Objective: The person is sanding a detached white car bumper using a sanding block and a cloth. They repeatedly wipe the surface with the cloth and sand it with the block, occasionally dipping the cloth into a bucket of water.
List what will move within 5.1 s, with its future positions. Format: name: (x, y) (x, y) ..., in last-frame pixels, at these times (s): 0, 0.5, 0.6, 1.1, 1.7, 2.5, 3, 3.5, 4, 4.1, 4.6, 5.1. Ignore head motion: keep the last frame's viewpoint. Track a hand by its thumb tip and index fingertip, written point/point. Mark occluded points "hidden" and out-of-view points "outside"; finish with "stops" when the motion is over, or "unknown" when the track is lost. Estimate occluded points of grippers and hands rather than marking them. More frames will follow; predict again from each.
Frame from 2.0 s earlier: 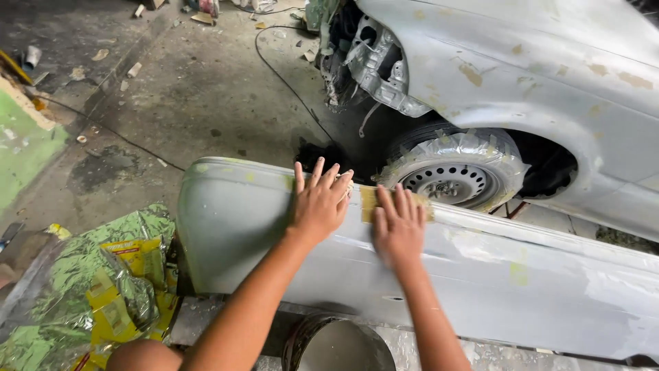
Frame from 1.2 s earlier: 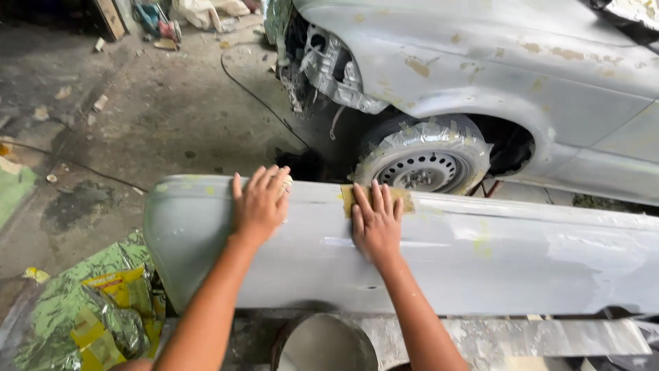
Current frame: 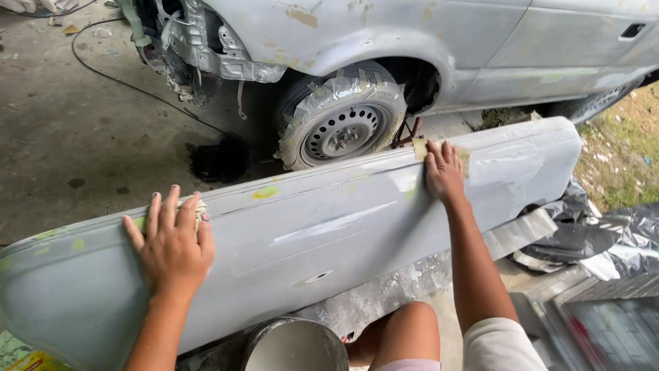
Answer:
tan sandpaper sanding block: (442, 157) (271, 198) (346, 180) (251, 191) (315, 180) (331, 173) (194, 210) (185, 207) (375, 170) (360, 167) (201, 211) (163, 214)
crumpled beige cloth: (193, 211) (147, 225) (74, 247) (40, 272) (20, 285) (25, 287) (25, 293) (18, 288) (27, 286) (26, 288) (16, 294) outside
left hand: (202, 223)/(196, 199) (154, 230)/(144, 209) (89, 250)/(70, 232) (51, 266)/(32, 249) (31, 285)/(23, 264) (33, 283)/(18, 267) (28, 288)/(15, 272) (25, 286)/(12, 269) (32, 284)/(16, 269) (32, 285)/(13, 269) (23, 293)/(11, 275) outside
right hand: (430, 154)/(428, 140) (262, 220)/(249, 197) (343, 199)/(338, 176) (202, 205)/(192, 179) (277, 178)/(276, 161) (296, 168)/(302, 158) (139, 216)/(155, 195) (118, 218)/(151, 205) (356, 158)/(364, 150) (328, 158)/(338, 152) (149, 216)/(172, 199) (100, 228)/(141, 213)

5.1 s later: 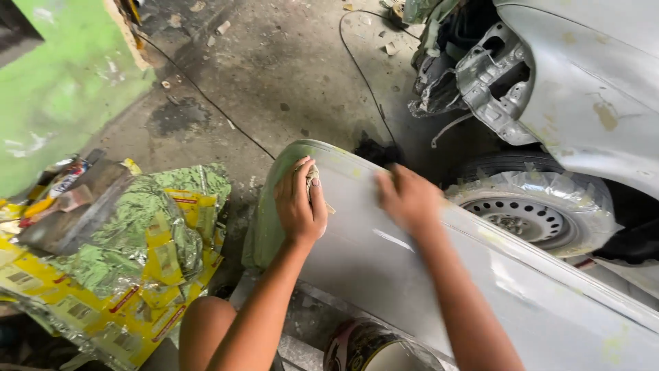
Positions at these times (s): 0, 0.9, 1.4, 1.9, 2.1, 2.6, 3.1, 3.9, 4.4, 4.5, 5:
tan sandpaper sanding block: (412, 194) (332, 155) (464, 235) (307, 150) (429, 204) (313, 154) (472, 236) (482, 236) (333, 159) (404, 188) (465, 228)
crumpled beige cloth: (311, 177) (288, 180) (288, 180) (289, 177) (292, 181) (291, 175) (295, 178) (296, 176) (297, 177) (304, 176) (329, 164)
left hand: (313, 179)/(314, 162) (290, 184)/(289, 166) (289, 182)/(289, 166) (292, 180)/(289, 164) (293, 183)/(290, 167) (293, 180)/(290, 162) (297, 182)/(294, 165) (298, 180)/(295, 163) (300, 180)/(296, 163) (307, 178)/(302, 161) (451, 148)/(420, 158)
right hand: (376, 173)/(389, 178) (305, 141)/(319, 130) (454, 226)/(464, 200) (294, 148)/(305, 127) (413, 193)/(421, 173) (297, 146)/(313, 130) (461, 228)/(470, 205) (465, 210)/(466, 205) (313, 150)/(332, 152) (382, 179)/(396, 174) (454, 216)/(466, 205)

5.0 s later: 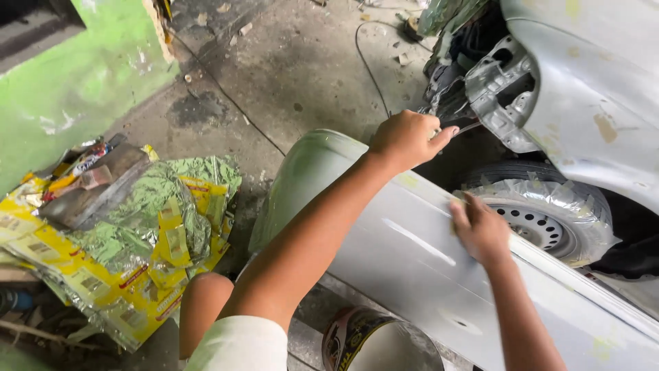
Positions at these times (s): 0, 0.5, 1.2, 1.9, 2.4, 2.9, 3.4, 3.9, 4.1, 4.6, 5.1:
tan sandpaper sanding block: (463, 216) (422, 182) (349, 145) (346, 142) (385, 166) (456, 210) (346, 149) (412, 175) (327, 137) (407, 182) (463, 231)
crumpled beige cloth: (341, 143) (366, 131) (303, 140) (304, 138) (304, 140) (303, 140) (307, 136) (300, 140) (290, 139) (296, 140) (401, 190)
left hand: (452, 132)/(424, 142) (395, 101)/(380, 117) (306, 134)/(304, 132) (307, 133)/(306, 131) (308, 132)/(305, 130) (307, 134)/(305, 132) (309, 131)/(308, 129) (300, 135)/(301, 131) (286, 137)/(289, 131) (296, 134)/(295, 131) (398, 201)/(409, 170)
right hand: (453, 203)/(465, 196) (402, 174)/(414, 178) (340, 130)/(354, 143) (324, 125)/(341, 136) (368, 147)/(378, 155) (443, 198)/(447, 188) (337, 133)/(345, 130) (403, 162)/(407, 147) (317, 133)/(321, 126) (396, 167)/(405, 156) (420, 235)/(452, 202)

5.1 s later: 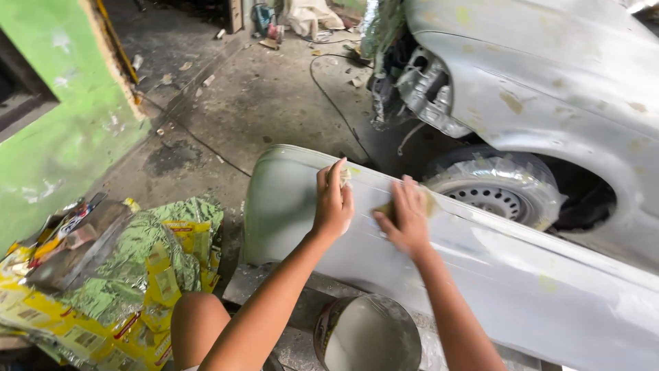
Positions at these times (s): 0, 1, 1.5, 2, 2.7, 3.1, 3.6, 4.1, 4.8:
tan sandpaper sanding block: (408, 204) (385, 195) (338, 177) (301, 153) (272, 141) (268, 148) (272, 147) (259, 153) hidden
crumpled beige cloth: (344, 177) (344, 319) (357, 319) (375, 205) (301, 144) (302, 147) (300, 147) (296, 146) (299, 151)
left hand: (344, 187)/(345, 160) (397, 228)/(404, 204) (357, 208)/(356, 182) (332, 172)/(317, 150) (277, 155)/(276, 146) (286, 169)/(275, 148) (282, 154)/(288, 148) (265, 151)/(267, 143) (279, 160)/(280, 147)
right hand: (375, 216)/(394, 183) (335, 313)/(347, 301) (377, 332)/(347, 311) (384, 209)/(378, 185) (301, 152)/(297, 142) (301, 156)/(300, 148) (299, 154)/(299, 144) (302, 154)/(283, 145) (300, 154)/(291, 146)

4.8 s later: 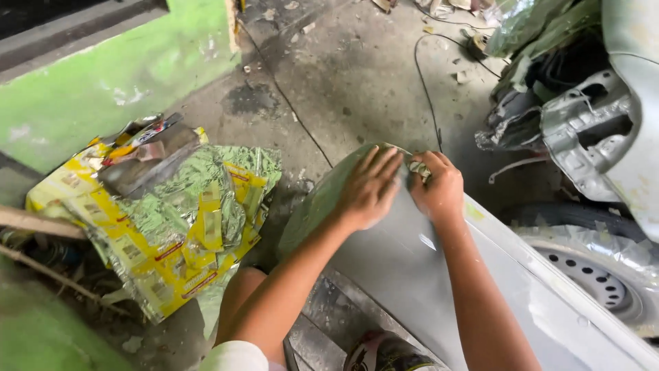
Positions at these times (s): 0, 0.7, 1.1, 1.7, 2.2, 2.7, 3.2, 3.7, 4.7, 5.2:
tan sandpaper sanding block: hidden hidden (385, 163) (387, 156) (389, 149) (382, 152) (369, 154) (386, 154) (392, 156) (372, 149)
crumpled beige cloth: (419, 170) (426, 169) (428, 202) (430, 221) (430, 213) (430, 210) (428, 192) (427, 189) (434, 191) (433, 193)
left hand: (397, 177)/(401, 160) (425, 200)/(418, 171) (403, 190)/(405, 166) (399, 176)/(399, 149) (402, 153)/(396, 140) (387, 162)/(390, 143) (385, 163)/(383, 144) (401, 173)/(399, 147) (416, 190)/(415, 162) (379, 148)/(384, 144)
right hand: (418, 173)/(412, 160) (422, 172)/(421, 162) (421, 209)/(419, 197) (425, 224)/(422, 209) (426, 218)/(427, 204) (424, 214)/(426, 200) (428, 204)/(422, 182) (424, 195)/(424, 182) (431, 195)/(435, 183) (431, 198)/(432, 183)

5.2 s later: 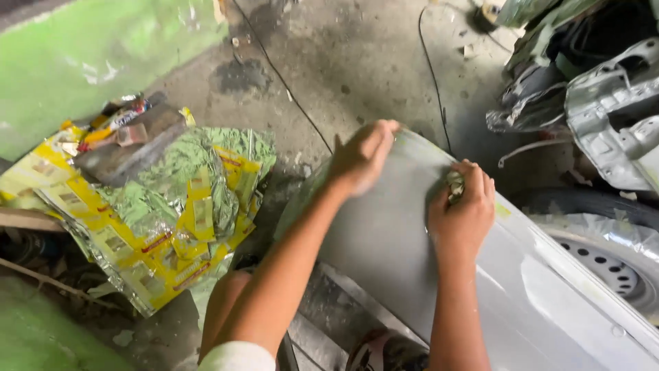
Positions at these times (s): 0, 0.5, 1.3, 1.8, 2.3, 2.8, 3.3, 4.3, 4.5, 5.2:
tan sandpaper sanding block: (383, 134) hidden hidden hidden (364, 151) (369, 160) hidden hidden hidden hidden
crumpled beige cloth: (454, 185) (455, 185) (455, 184) (452, 183) (421, 152) (423, 152) (437, 152) (426, 145) stops
left hand: (392, 133)/(396, 127) (373, 115)/(377, 119) (337, 141)/(358, 140) (342, 132)/(364, 127) (359, 163)/(381, 137) (374, 192)/(378, 146) (388, 139)/(420, 135) (344, 137)/(356, 136) (354, 139)/(371, 128) (348, 141)/(354, 136)
right hand: (452, 191)/(454, 174) (452, 193)/(453, 173) (453, 195)/(451, 169) (453, 192)/(449, 169) (423, 159)/(400, 153) (423, 152)/(409, 149) (421, 124)/(428, 151) (412, 125)/(424, 144) stops

